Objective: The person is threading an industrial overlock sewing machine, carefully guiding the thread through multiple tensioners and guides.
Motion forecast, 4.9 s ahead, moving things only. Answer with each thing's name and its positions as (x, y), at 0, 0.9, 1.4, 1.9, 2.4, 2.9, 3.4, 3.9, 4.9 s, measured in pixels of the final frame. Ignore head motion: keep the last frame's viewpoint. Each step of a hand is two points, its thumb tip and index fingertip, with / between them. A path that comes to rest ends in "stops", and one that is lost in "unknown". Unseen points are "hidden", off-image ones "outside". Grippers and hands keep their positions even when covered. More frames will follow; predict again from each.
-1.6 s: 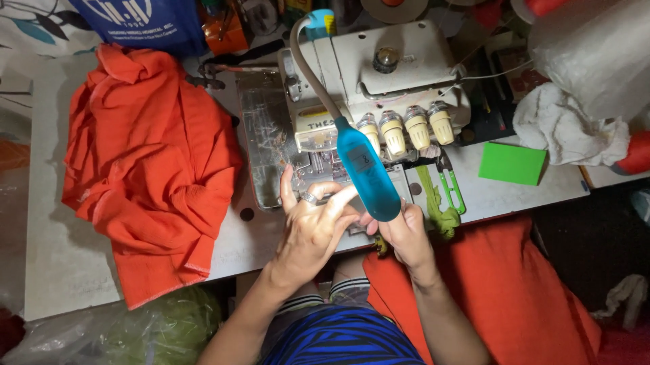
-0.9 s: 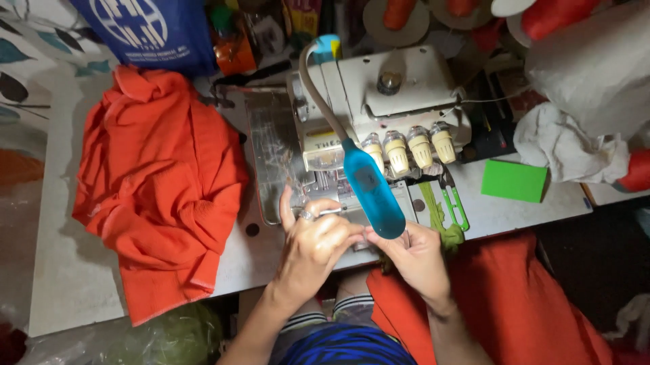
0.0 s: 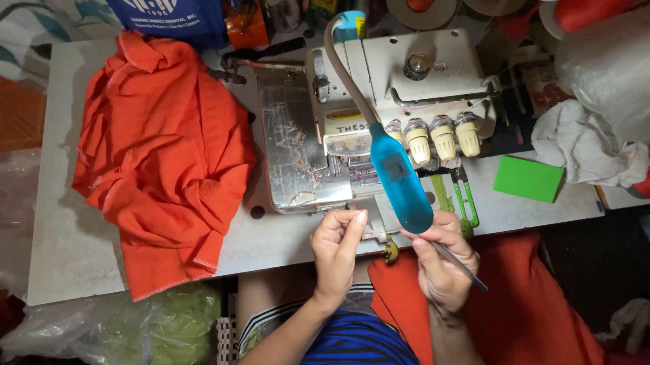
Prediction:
metal tweezers: (447, 254) (425, 232) (432, 235) (426, 229) (421, 226) (423, 226) (423, 226) (422, 226) (427, 234)
left hand: (362, 217)/(363, 223) (366, 213)/(366, 215) (356, 219)/(357, 203) (297, 233)/(294, 248) (314, 238)/(305, 248) (315, 238)/(304, 248) (314, 238)/(305, 247) (314, 239)/(304, 247) (354, 201)/(353, 183)
right hand: (420, 240)/(424, 234) (400, 225)/(415, 218) (404, 214)/(411, 222) (387, 182)/(387, 201) (395, 183)/(384, 195) (393, 181)/(382, 192) (391, 181)/(382, 193) (392, 182)/(382, 193) (387, 210)/(398, 226)

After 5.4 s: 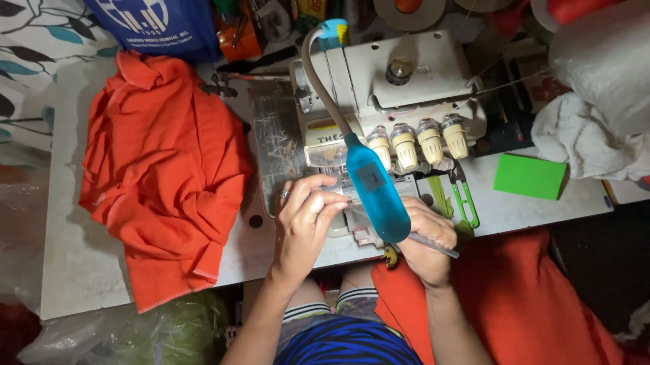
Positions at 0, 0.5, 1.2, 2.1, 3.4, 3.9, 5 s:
metal tweezers: (414, 236) (405, 234) (401, 237) (413, 237) hidden (408, 233) (399, 187)
left hand: (344, 201)/(343, 201) (337, 196)/(329, 206) (334, 193)/(327, 206) (314, 190)/(303, 168) stops
right hand: (375, 219)/(386, 233) (367, 223)/(380, 226) (359, 217)/(366, 215) (381, 187)/(377, 203) (374, 191)/(371, 202) (373, 190)/(369, 199) (384, 174)/(383, 175)

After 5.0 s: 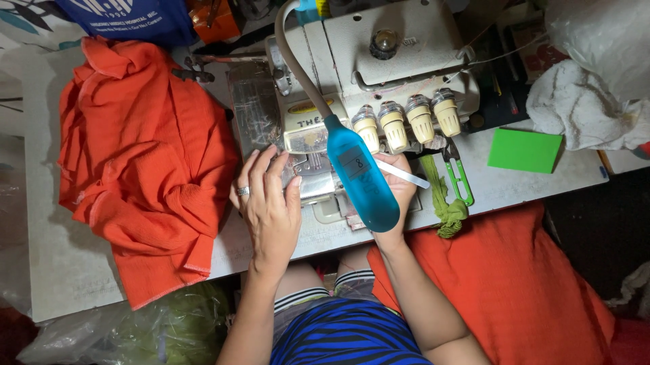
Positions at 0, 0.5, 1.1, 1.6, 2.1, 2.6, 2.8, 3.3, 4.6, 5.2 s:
metal tweezers: (391, 169) (406, 193) (395, 171) (412, 182) (432, 188) (455, 195) (517, 172) hidden (431, 256) (425, 251)
left hand: (300, 177)/(287, 156) (316, 189)/(310, 171) (298, 182)/(299, 172) (329, 185)/(326, 169) (322, 181)/(322, 182) (320, 165)/(317, 172) (343, 189)/(345, 191) (379, 241)/(386, 237) (340, 226)/(331, 236) (340, 224)/(337, 230)
right hand: (375, 156)/(374, 157) (385, 185)/(382, 182) (375, 164)/(373, 164) (389, 174)/(391, 173) (401, 182)/(404, 181) (438, 182)/(438, 178) (550, 154)/(523, 150) (474, 82)/(463, 69) (397, 256)/(407, 250) (386, 249)/(397, 247)

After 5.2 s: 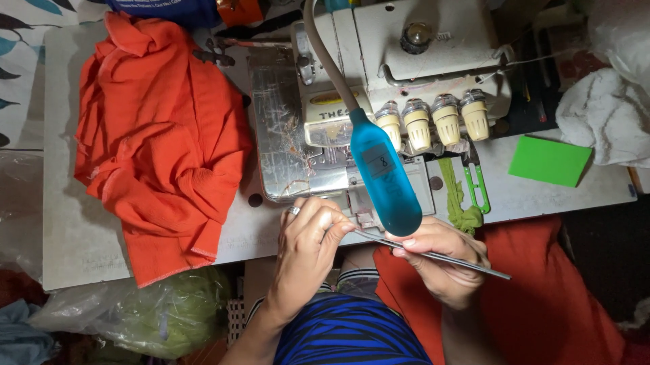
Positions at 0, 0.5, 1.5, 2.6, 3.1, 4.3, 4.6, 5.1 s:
metal tweezers: (435, 255) (433, 260) (437, 214) (439, 245) (430, 254) (395, 174) stops
blue gooseneck lamp: (385, 175) (385, 175) (385, 175) (385, 175) (385, 175) (398, 167) (407, 166) (398, 168)
left hand: (349, 221)/(345, 226) (350, 222)/(349, 228) (342, 197)/(347, 195) (349, 196)/(340, 213) (348, 199)/(341, 213) (410, 210)/(430, 197) (419, 209)/(440, 194) (416, 213)/(430, 198)
right hand: (394, 250)/(406, 248) (393, 253)/(402, 252) (414, 209)/(427, 207) (398, 234)/(415, 231) (390, 235)/(404, 234) (370, 159)/(380, 165) stops

